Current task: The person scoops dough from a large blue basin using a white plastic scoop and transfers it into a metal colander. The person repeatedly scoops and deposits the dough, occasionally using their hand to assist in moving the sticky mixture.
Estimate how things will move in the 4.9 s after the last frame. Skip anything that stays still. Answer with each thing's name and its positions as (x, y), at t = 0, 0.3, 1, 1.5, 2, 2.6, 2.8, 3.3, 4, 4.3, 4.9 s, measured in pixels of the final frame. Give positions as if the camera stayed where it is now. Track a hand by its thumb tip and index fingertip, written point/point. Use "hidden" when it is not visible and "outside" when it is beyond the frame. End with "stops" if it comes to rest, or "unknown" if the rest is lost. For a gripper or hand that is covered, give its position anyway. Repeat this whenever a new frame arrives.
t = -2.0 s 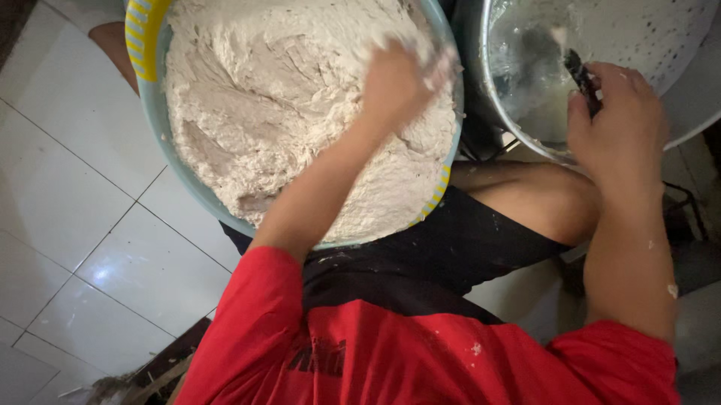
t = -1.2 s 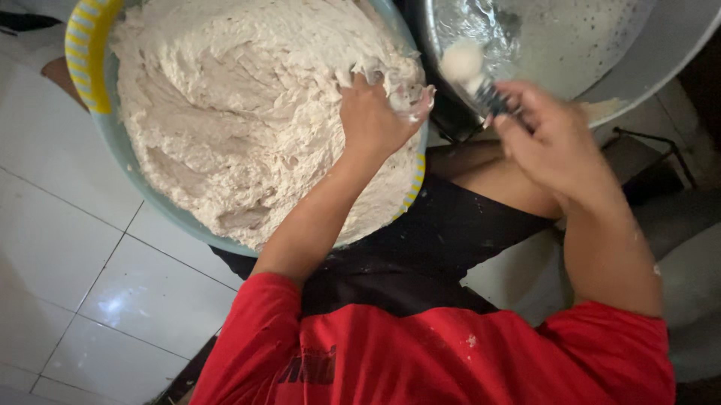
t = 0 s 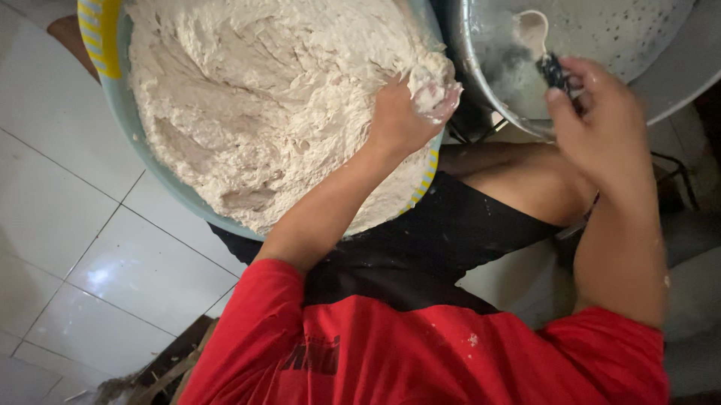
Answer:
white plastic scoop with black handle: (544, 58) (459, 116) (534, 55) (460, 112) (537, 61) (479, 100) (521, 64) (467, 104) (533, 59) (449, 122) (524, 42)
left hand: (456, 92)/(443, 78) (450, 108)/(441, 87) (445, 93)/(423, 88) (447, 106)/(434, 93) (451, 92)/(435, 82) (427, 98)/(402, 39) (445, 102)/(417, 77) (450, 101)/(438, 80) (444, 94)/(430, 88) (443, 110)/(432, 97) (431, 85)/(388, 63)
right hand: (547, 100)/(553, 66) (481, 149)/(474, 116) (544, 81)/(548, 50) (481, 144)/(475, 113) (544, 86)/(554, 54) (500, 133)/(489, 103) (537, 95)/(544, 64) (489, 140)/(490, 108) (539, 93)/(547, 66) (472, 150)/(469, 118) (540, 77)/(546, 36)

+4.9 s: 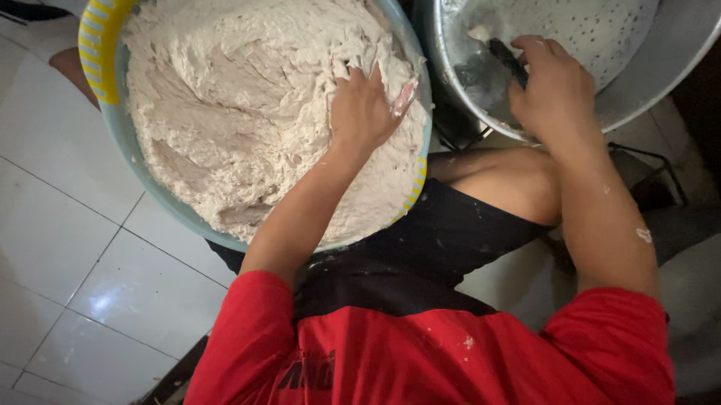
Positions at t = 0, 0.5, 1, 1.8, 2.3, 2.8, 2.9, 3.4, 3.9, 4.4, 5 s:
white plastic scoop with black handle: (497, 48) (471, 80) (456, 98) (438, 117) (487, 75) (437, 113) (470, 93) (508, 48) (448, 103) (486, 69) (439, 113)
mass of pale sticky dough: (276, 115) (270, 118) (270, 116) (265, 118) (259, 114) (274, 123) (280, 130) (275, 126) (268, 114) stops
left hand: (411, 93)/(370, 74) (420, 95)/(407, 85) (426, 103)/(385, 97) (431, 113)/(405, 92) (421, 92)/(404, 87) (372, 109)/(345, 84) (290, 55)/(221, 61) (395, 55)/(357, 49) (431, 105)/(418, 87) (431, 93)/(409, 84) (428, 112)/(409, 94)
right hand: (514, 80)/(517, 42) (486, 111)/(488, 93) (482, 129)/(472, 101) (465, 143)/(450, 118) (502, 109)/(500, 76) (464, 143)/(449, 113) (489, 122)/(482, 87) (521, 78)/(527, 53) (471, 132)/(469, 103) (503, 89)/(505, 65) (464, 141)/(449, 115)

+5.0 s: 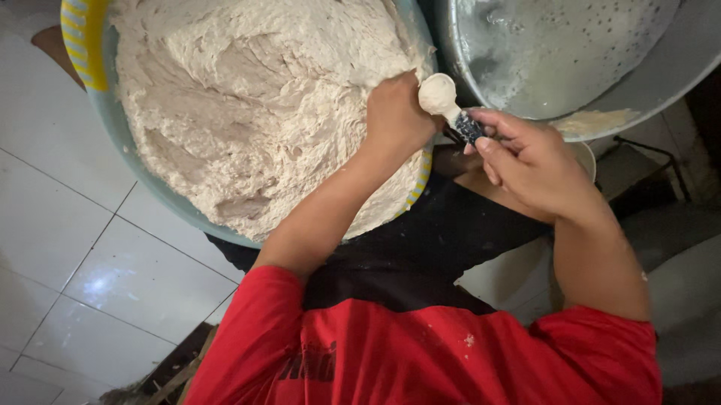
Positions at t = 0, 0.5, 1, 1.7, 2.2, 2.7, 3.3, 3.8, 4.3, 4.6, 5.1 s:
white plastic scoop with black handle: (454, 114) (521, 65) (455, 118) (450, 109) (505, 75) (557, 47) (470, 95) (496, 65) (451, 98) (466, 93) (470, 91)
mass of pale sticky dough: (270, 108) (269, 109) (268, 112) (260, 114) (292, 117) (287, 120) (275, 100) (267, 110) (264, 108) (267, 108) (268, 103)
left hand: (440, 110)/(420, 91) (442, 90)/(420, 84) (437, 116)/(413, 94) (439, 106)/(426, 90) (267, 55)/(231, 47) outside (441, 95)/(423, 75) (435, 86)/(385, 66) (439, 95)/(424, 75) (439, 101)/(395, 70) (433, 89)/(422, 74)
right hand: (480, 145)/(464, 116) (536, 103)/(537, 70) (486, 145)/(470, 116) (477, 143)/(473, 108) (526, 114)/(518, 82) (562, 81)/(572, 48) (492, 134)/(489, 94) (511, 100)/(513, 60) (475, 131)/(474, 94) (494, 129)/(481, 98) (493, 125)/(490, 90)

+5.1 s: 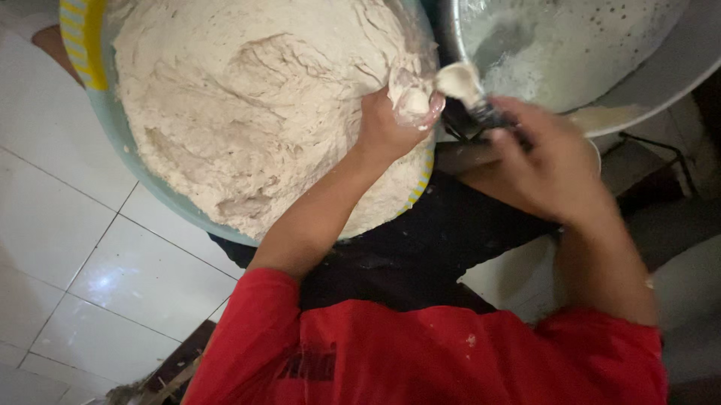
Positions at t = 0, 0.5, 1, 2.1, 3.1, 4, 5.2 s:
white plastic scoop with black handle: (474, 101) (491, 91) (556, 31) (477, 102) (470, 100) (467, 99) (650, 125)
mass of pale sticky dough: (270, 110) (274, 108) (287, 107) (283, 107) (273, 107) (267, 107) (285, 101)
left hand: (436, 97)/(426, 82) (444, 132)/(399, 99) (417, 63)/(369, 47) (441, 97)/(430, 80) (448, 96)/(429, 79) (442, 97)/(428, 84) outside
right hand: (497, 136)/(495, 100) (507, 126)/(498, 91) (565, 67)/(575, 37) (508, 141)/(506, 110) (497, 143)/(492, 104) (490, 135)/(493, 98) (652, 125)/(663, 114)

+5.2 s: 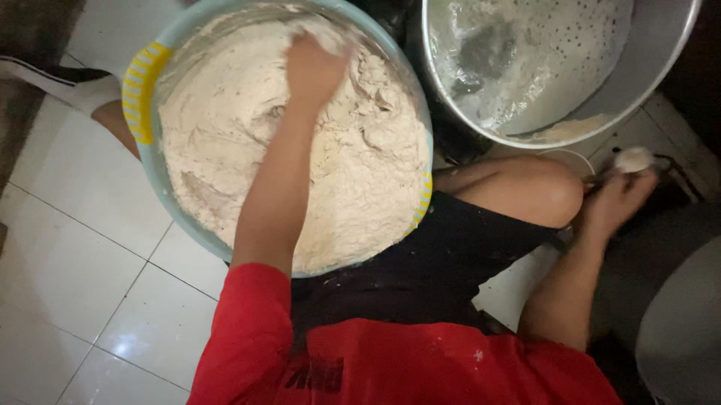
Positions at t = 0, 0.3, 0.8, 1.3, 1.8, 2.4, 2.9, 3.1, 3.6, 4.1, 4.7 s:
white plastic scoop with black handle: (626, 166) hidden hidden hidden hidden (658, 123) (420, 86) (398, 91) (456, 55) (403, 104) (457, 73)
mass of pale sticky dough: (293, 144) (312, 140) (299, 143) (310, 138) (306, 143) (277, 112) (261, 98) stops
left hand: (351, 39)/(310, 39) (381, 87)/(330, 43) (221, 178)/(199, 188) (322, 189)/(312, 182) (372, 102)/(357, 115) (398, 99)/(371, 72) (398, 93)/(386, 77) (401, 93)/(392, 83) (405, 86)/(386, 83) (403, 106)/(387, 99) (402, 89)/(381, 89)
right hand: (628, 167)/(637, 156) (574, 177)/(579, 170) (557, 178)/(562, 173) (551, 179)/(558, 175) (543, 179)/(553, 176) (639, 152)/(658, 133) (440, 121)/(441, 95) (417, 121)/(416, 88) (473, 73)/(478, 55) (425, 133)/(418, 105) (472, 107)/(470, 87)

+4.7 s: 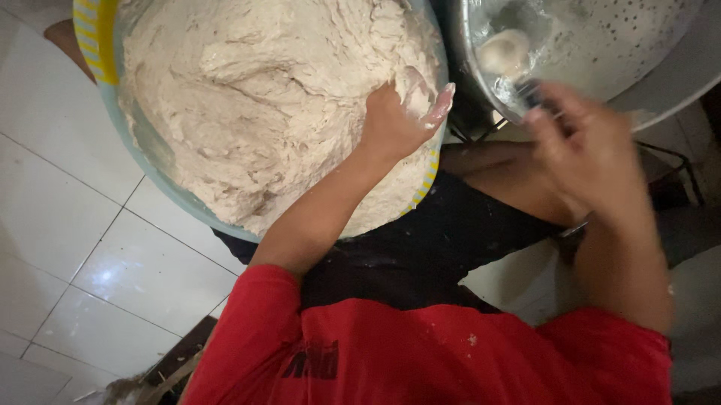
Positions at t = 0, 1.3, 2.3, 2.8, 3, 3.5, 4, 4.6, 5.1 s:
white plastic scoop with black handle: (519, 80) (512, 73) (520, 63) (465, 114) (508, 71) (449, 112) (518, 67) (450, 125) (503, 57)
mass of pale sticky dough: (278, 107) (284, 108) (275, 109) (275, 117) (274, 117) (266, 118) (273, 115) stops
left hand: (448, 93)/(422, 92) (440, 88)/(426, 83) (438, 90)/(418, 91) (443, 121)/(411, 105) (442, 113)/(409, 97) (441, 114)/(425, 100) (447, 119)/(404, 111) (443, 113)/(425, 103) (438, 115)/(412, 109)
right hand: (536, 123)/(532, 97) (517, 107)/(525, 93) (537, 98)/(536, 78) (488, 144)/(475, 115) (526, 103)/(529, 73) (473, 147)/(471, 113) (533, 100)/(541, 70) (472, 160)/(464, 132) (518, 87)/(525, 54)

